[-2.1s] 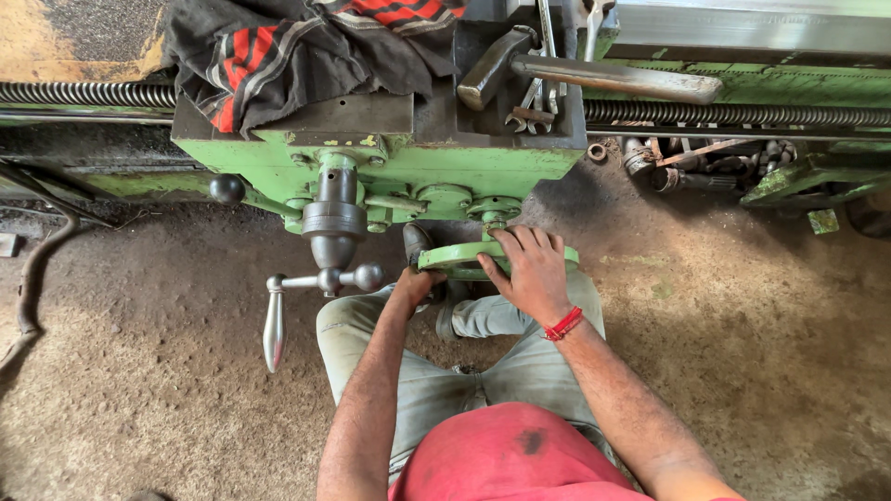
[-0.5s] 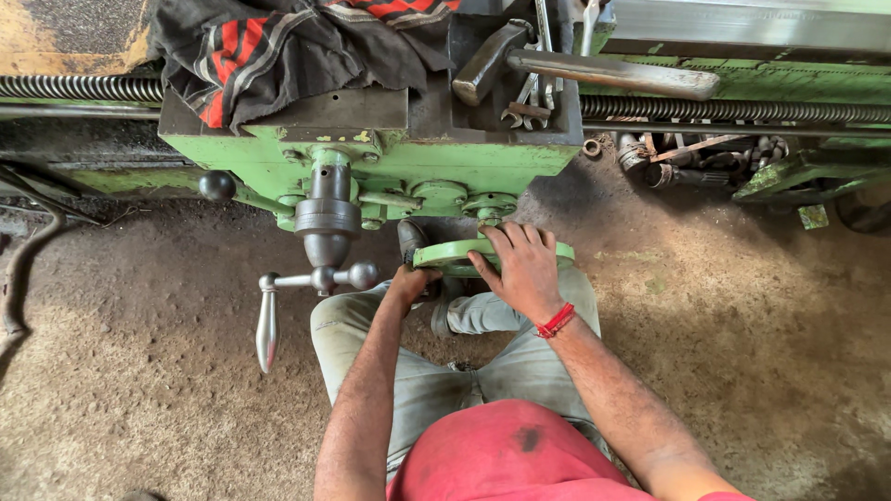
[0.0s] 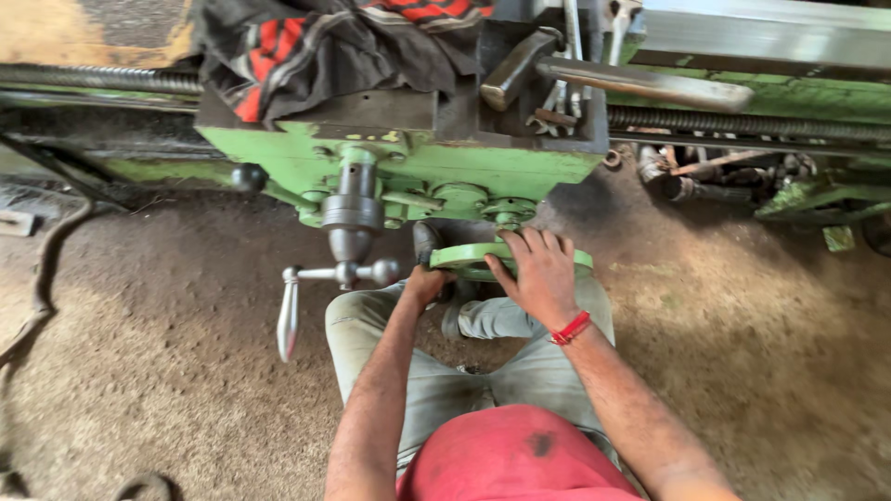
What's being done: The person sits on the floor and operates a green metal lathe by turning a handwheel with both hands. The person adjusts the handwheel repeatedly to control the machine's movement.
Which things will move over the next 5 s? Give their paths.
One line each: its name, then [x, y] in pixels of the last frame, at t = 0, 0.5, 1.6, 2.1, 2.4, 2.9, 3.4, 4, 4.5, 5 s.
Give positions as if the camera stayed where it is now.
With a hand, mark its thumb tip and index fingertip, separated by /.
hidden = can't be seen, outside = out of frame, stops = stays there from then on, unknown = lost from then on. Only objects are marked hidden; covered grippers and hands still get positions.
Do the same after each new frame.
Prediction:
green lathe handwheel: [510, 260] [518, 255] [534, 249] [531, 254] [529, 255] [531, 253] [528, 255] [515, 262] stops
left hand: [456, 273]/[452, 266] [471, 263]/[463, 254] [504, 258]/[490, 231] [489, 258]/[479, 242] [487, 258]/[477, 243] [488, 257]/[478, 240] [483, 259]/[473, 244] [463, 269]/[455, 248] stops
right hand: [488, 258]/[503, 232] [497, 253]/[507, 227] [516, 251]/[525, 225] [505, 254]/[512, 229] [502, 255]/[511, 230] [503, 254]/[514, 230] [498, 256]/[507, 231] [476, 264]/[488, 239] [470, 265]/[484, 239] [476, 261]/[490, 236]

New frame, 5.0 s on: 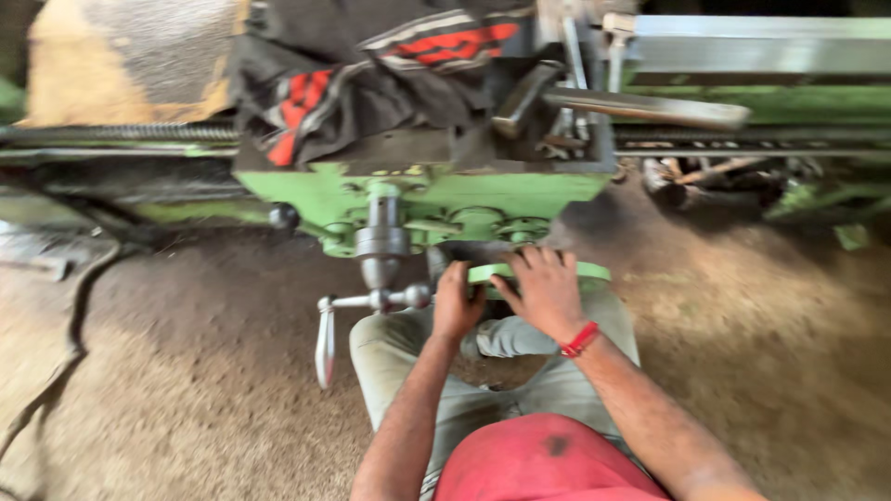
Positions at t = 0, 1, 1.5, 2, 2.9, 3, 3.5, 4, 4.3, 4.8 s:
left hand: [480, 285]/[470, 264] [479, 284]/[465, 268] [465, 288]/[452, 275] [470, 283]/[461, 275] stops
right hand: [494, 280]/[506, 255] [483, 286]/[512, 272] [465, 290]/[495, 278] [458, 293]/[489, 284] [483, 285]/[501, 268] [484, 286]/[501, 268] [478, 292]/[498, 273] stops

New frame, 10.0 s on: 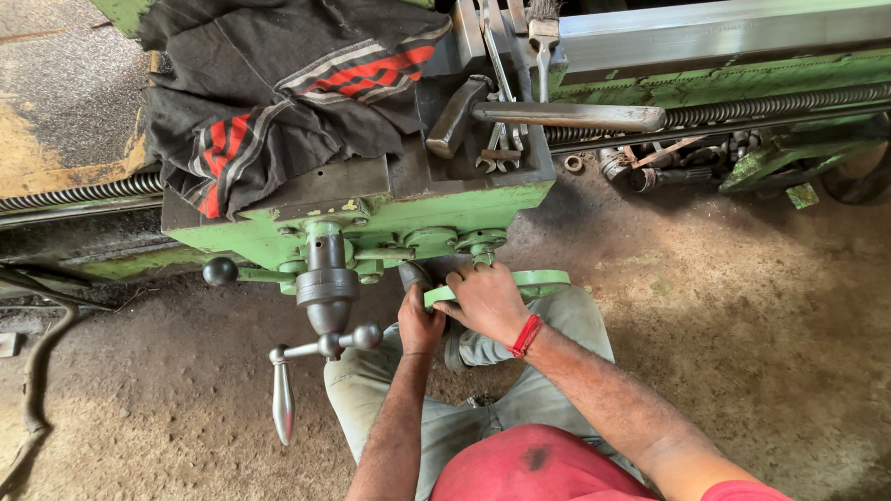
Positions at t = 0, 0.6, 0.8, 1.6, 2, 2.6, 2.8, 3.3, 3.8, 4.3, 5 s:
right hand: [438, 308]/[461, 290] [436, 308]/[459, 290] [436, 308]/[458, 290] [435, 309]/[456, 291] [434, 308]/[457, 290] [434, 309]/[455, 292] [434, 309]/[456, 292] [433, 309]/[455, 293] [431, 309]/[452, 296] [431, 310]/[452, 296] [414, 308]/[414, 262]

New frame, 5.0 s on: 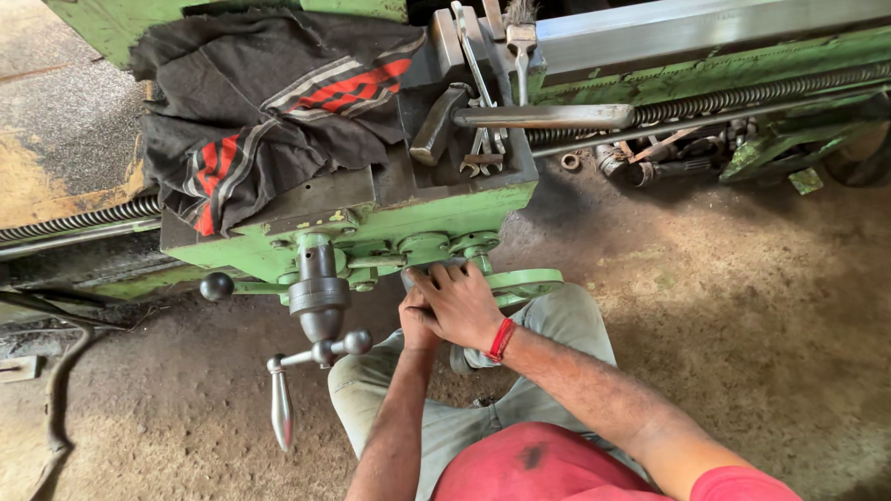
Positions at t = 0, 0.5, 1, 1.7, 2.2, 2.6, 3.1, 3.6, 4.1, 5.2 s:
right hand: [413, 312]/[411, 268] [467, 302]/[482, 272] [481, 301]/[512, 278] [478, 302]/[510, 277] [476, 303]/[507, 277] [474, 304]/[505, 276] [472, 304]/[503, 275] [471, 304]/[501, 275] stops

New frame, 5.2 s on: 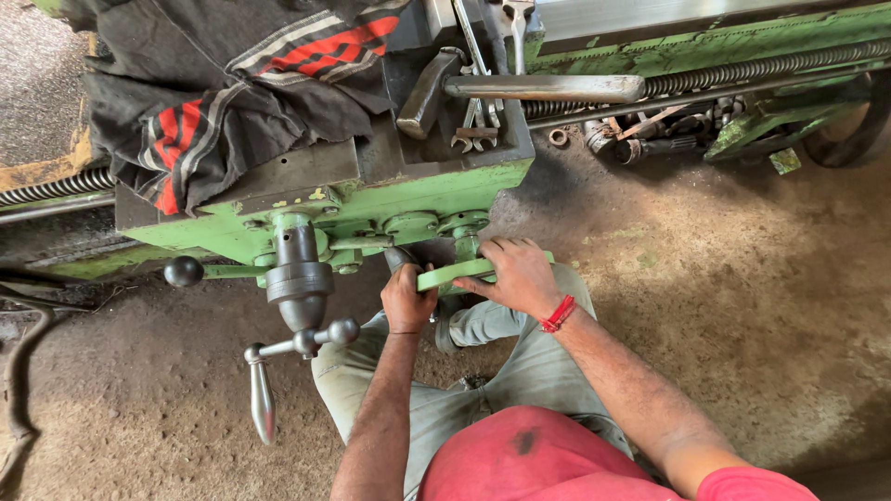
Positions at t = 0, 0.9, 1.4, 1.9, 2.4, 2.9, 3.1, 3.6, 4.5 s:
left hand: [432, 267]/[420, 274] [433, 267]/[419, 276] [432, 268]/[419, 277] [432, 268]/[418, 277] [431, 269]/[418, 278] [431, 269]/[417, 277] [431, 269]/[417, 277] [431, 268]/[417, 277] [441, 285]/[428, 268]

